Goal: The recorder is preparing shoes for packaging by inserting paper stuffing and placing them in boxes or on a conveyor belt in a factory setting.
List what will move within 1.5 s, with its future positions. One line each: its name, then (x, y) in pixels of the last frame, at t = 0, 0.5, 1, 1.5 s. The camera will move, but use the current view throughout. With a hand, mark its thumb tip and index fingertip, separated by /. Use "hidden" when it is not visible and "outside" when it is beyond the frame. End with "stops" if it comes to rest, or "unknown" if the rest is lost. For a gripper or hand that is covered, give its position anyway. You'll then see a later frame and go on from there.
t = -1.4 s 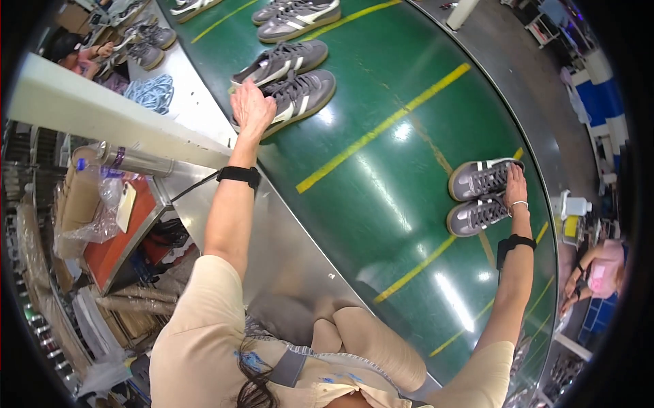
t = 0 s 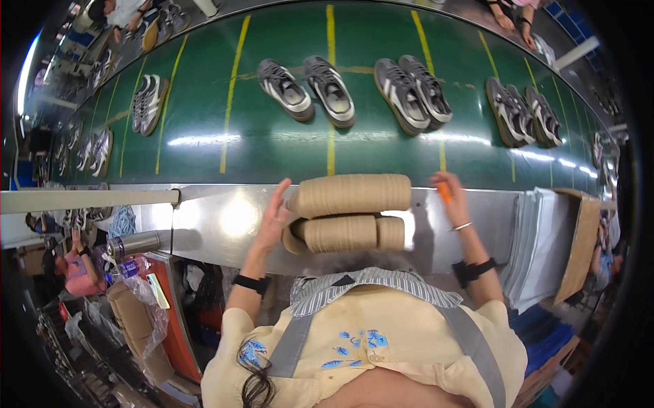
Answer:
left hand: (294, 207)/(286, 179) (363, 186)/(352, 155) (397, 194)/(404, 163) (385, 206)/(389, 174)
right hand: (440, 184)/(436, 174) (423, 193)/(423, 188) (414, 183)/(411, 179) (394, 179)/(392, 179)

